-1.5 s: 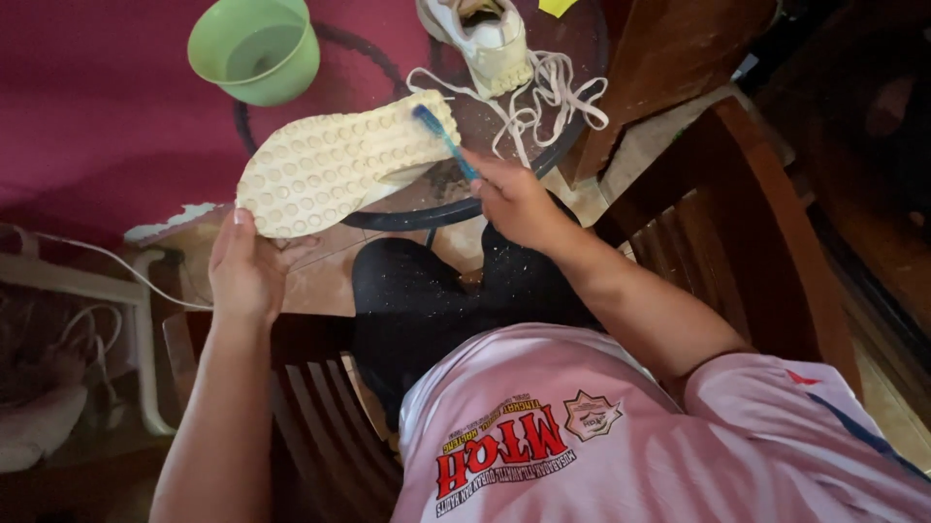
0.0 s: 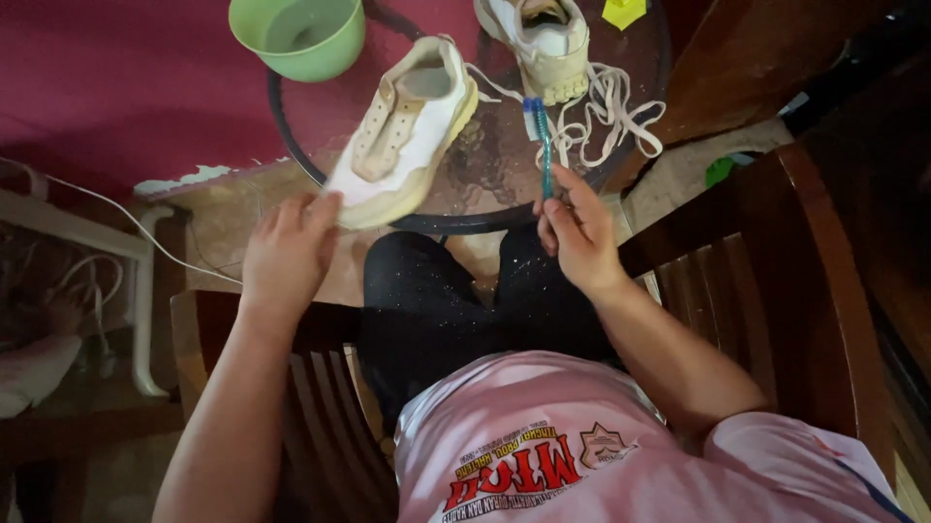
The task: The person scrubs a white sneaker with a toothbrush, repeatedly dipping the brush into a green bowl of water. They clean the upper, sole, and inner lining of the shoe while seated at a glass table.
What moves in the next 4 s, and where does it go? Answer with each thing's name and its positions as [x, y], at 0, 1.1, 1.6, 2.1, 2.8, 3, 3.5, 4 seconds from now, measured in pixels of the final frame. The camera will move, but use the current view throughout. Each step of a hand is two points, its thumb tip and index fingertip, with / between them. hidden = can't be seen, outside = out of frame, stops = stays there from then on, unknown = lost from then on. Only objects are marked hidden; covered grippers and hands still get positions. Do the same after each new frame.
white and beige sneaker: [403, 134] [444, 77] [428, 80] [480, 61] [475, 58] [448, 30] stops
white and beige sneaker: [538, 38] [550, 39] [573, 30] [595, 28] [540, 41] [526, 56] [413, 178] [377, 145]
blue toothbrush: [544, 150] [572, 14] [645, 18] [686, 34] [681, 66] [678, 58] [523, 103] outside
left hand: [331, 230]/[334, 200] [359, 115]/[373, 95] [488, 105]/[497, 64] [453, 123]/[459, 112] [469, 83]/[473, 32] [382, 99]/[367, 41] [332, 163]/[305, 137] [305, 147]/[271, 136]
right hand: [554, 202]/[551, 165] [579, 65]/[590, 13] [620, 84]/[636, 50] [639, 93]/[660, 60] [619, 135]/[636, 87] [622, 135]/[629, 89] [526, 169]/[496, 129] outside

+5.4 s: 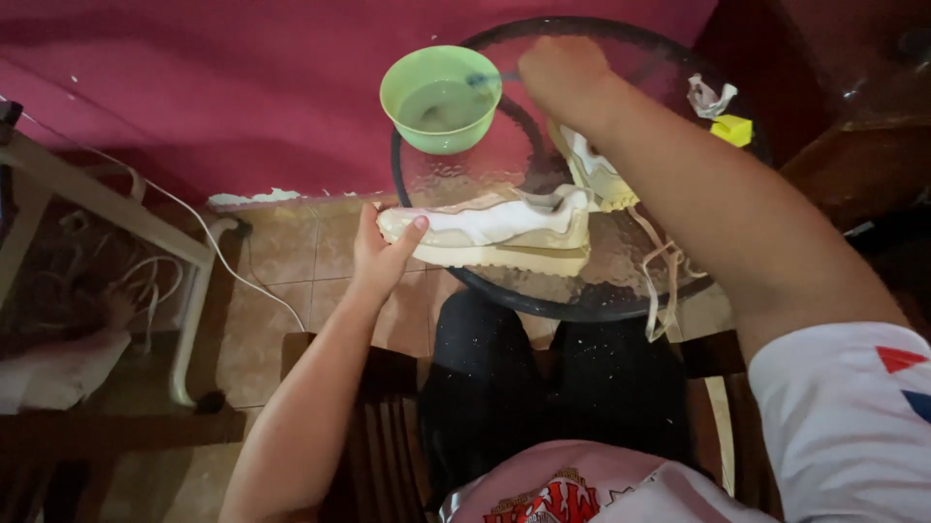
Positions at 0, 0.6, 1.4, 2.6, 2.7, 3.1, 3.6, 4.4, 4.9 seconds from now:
white and beige sneaker: [492, 232] [491, 236] [498, 234] [504, 256] [505, 262] [509, 258] [519, 262] stops
blue toothbrush: [495, 78] [489, 80] [620, 162] [568, 260] [609, 238] [594, 257] [577, 264] [630, 229] [623, 246]
left hand: [420, 220]/[396, 210] [417, 225]/[400, 220] [422, 253]/[416, 229] [442, 299]/[436, 252] [451, 308]/[444, 259] [462, 318]/[453, 267] [466, 327]/[452, 307] [463, 331]/[449, 296] [456, 326]/[448, 295]
right hand: [544, 78]/[542, 88] [528, 78]/[527, 89] [645, 227]/[633, 208] [626, 312]/[593, 281] [648, 298]/[627, 262] [641, 310]/[616, 291] [627, 311]/[612, 301] [676, 281]/[654, 254] [665, 305]/[648, 276]

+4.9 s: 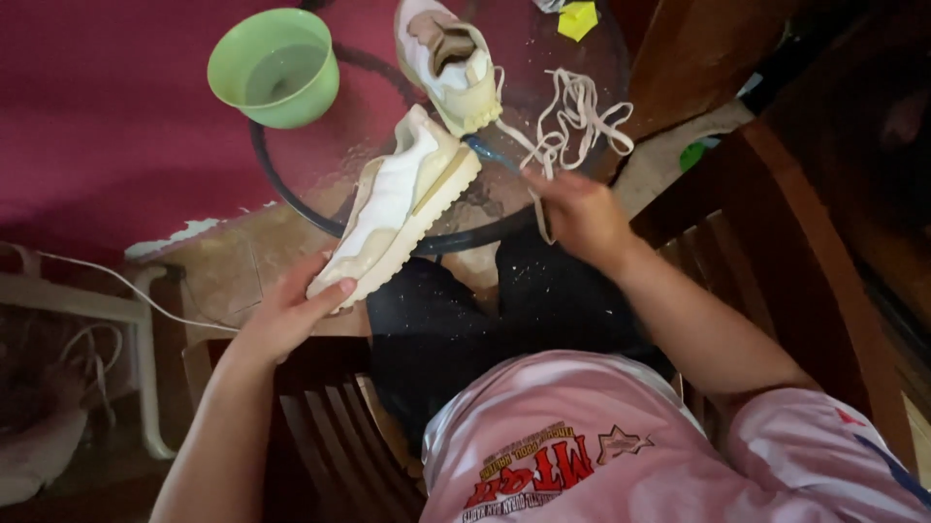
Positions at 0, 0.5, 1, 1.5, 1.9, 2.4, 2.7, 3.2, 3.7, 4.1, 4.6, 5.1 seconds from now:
white and beige sneaker: [399, 203] [409, 204] [408, 203] [403, 202] [403, 195] [404, 190] [409, 183] [415, 184] [417, 182] [420, 185] stops
blue toothbrush: [495, 155] [476, 212] [510, 170] [477, 204] [481, 190] [439, 233] [463, 204] [431, 260] [476, 200] [470, 207] [463, 225] [440, 262]
left hand: [351, 281]/[344, 256] [373, 279]/[351, 248] [370, 277]/[362, 257] [364, 270]/[358, 263] [363, 265]/[361, 256] [360, 259]/[359, 256] [370, 250]/[370, 249] [389, 255]/[375, 241] [383, 256]/[368, 240] [377, 254]/[362, 237] [387, 257]/[374, 222] [380, 253]/[373, 221]
right hand: [553, 200]/[526, 176] [531, 247]/[515, 241] [541, 212]/[525, 186] [517, 246]/[498, 232] [514, 234]/[496, 222] [488, 277]/[468, 265] [506, 245]/[488, 230] [499, 288]/[475, 278] [517, 238]/[501, 227] [511, 250]/[491, 228] [514, 269]/[494, 261] [507, 291]/[475, 276]

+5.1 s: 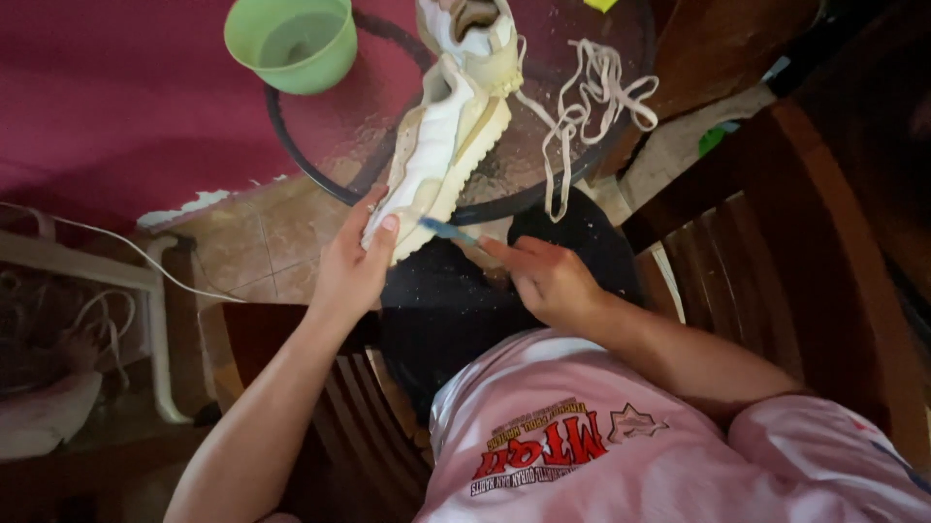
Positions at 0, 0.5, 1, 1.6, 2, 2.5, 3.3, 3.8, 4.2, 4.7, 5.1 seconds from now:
blue toothbrush: [452, 234] [480, 205] [476, 213] [474, 183] [492, 178] [473, 201] [482, 201] [490, 198] [463, 227] [474, 223] [485, 215]
left hand: [394, 219]/[387, 188] [411, 253]/[392, 198] [409, 250]/[395, 208] [388, 234]/[384, 207] [384, 237]/[381, 207] [379, 238]/[381, 211] [391, 252]/[387, 212] [391, 249]/[386, 206] [407, 247]/[397, 211] [406, 234]/[396, 201] [406, 230]/[406, 193]
right hand: [519, 266]/[487, 249] [529, 239]/[506, 226] [533, 251]/[505, 231] [524, 225]/[501, 205] [532, 223]/[509, 205] [517, 241]/[493, 218] [512, 249]/[499, 224] [520, 243]/[510, 220] [517, 260]/[495, 241] [544, 256]/[504, 233] [562, 246]/[517, 226]

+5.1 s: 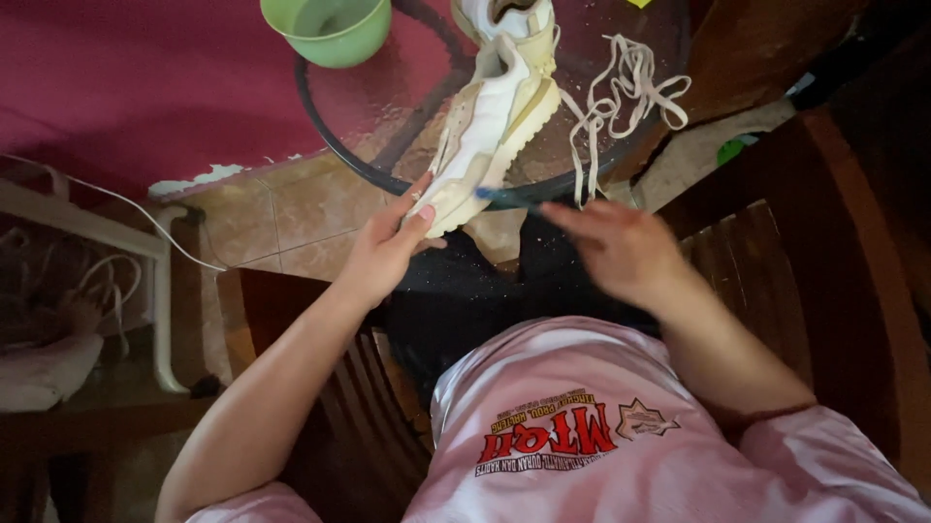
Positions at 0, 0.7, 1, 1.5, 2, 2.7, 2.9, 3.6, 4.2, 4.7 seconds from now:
blue toothbrush: [509, 199] [517, 194] [515, 206] [482, 238] [469, 240] [492, 233] [537, 188] [493, 224] [483, 220] [508, 217]
left hand: [431, 208]/[432, 171] [436, 205]/[438, 176] [435, 210]/[435, 182] [454, 221]/[439, 185] [440, 211]/[431, 186] [447, 224]/[433, 188] [444, 217]/[430, 188] [436, 207]/[428, 186] [437, 205]/[429, 189] [443, 213]/[433, 192]
right hand: [583, 236]/[541, 212] [577, 186]/[539, 179] [568, 191]/[547, 190] [535, 218]/[525, 222] [517, 221]/[508, 226] [547, 225]/[534, 223] [578, 196]/[561, 186] [539, 240]/[530, 234] [533, 222]/[520, 218] [563, 214]/[543, 215]

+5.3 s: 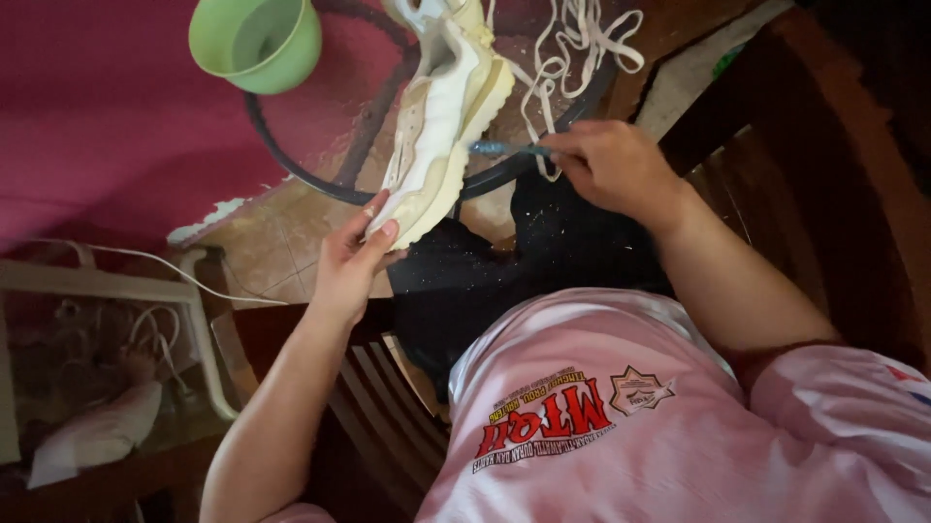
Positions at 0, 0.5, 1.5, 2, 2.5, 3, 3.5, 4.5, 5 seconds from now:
white and beige sneaker: [439, 131] [434, 132] [440, 129] [448, 142] [445, 170] [472, 132] [445, 180] [391, 153] [379, 159]
blue toothbrush: [509, 148] [476, 173] [421, 243] [491, 148] [502, 175] [584, 51] [519, 73] [274, 2] hidden
left hand: [395, 223]/[387, 204] [385, 215]/[384, 195] [393, 220]/[388, 201] [412, 221]/[401, 197] [463, 300]/[445, 217] [416, 231]/[329, 152] [392, 252]/[324, 158] [355, 225]/[313, 169] [366, 244]/[313, 167]
right hand: [558, 156]/[541, 152] [520, 193]/[503, 182] [474, 224]/[444, 232] [500, 210]/[503, 154] [478, 244]/[473, 160] [544, 158]/[529, 106] [527, 178]/[486, 116] outside unknown

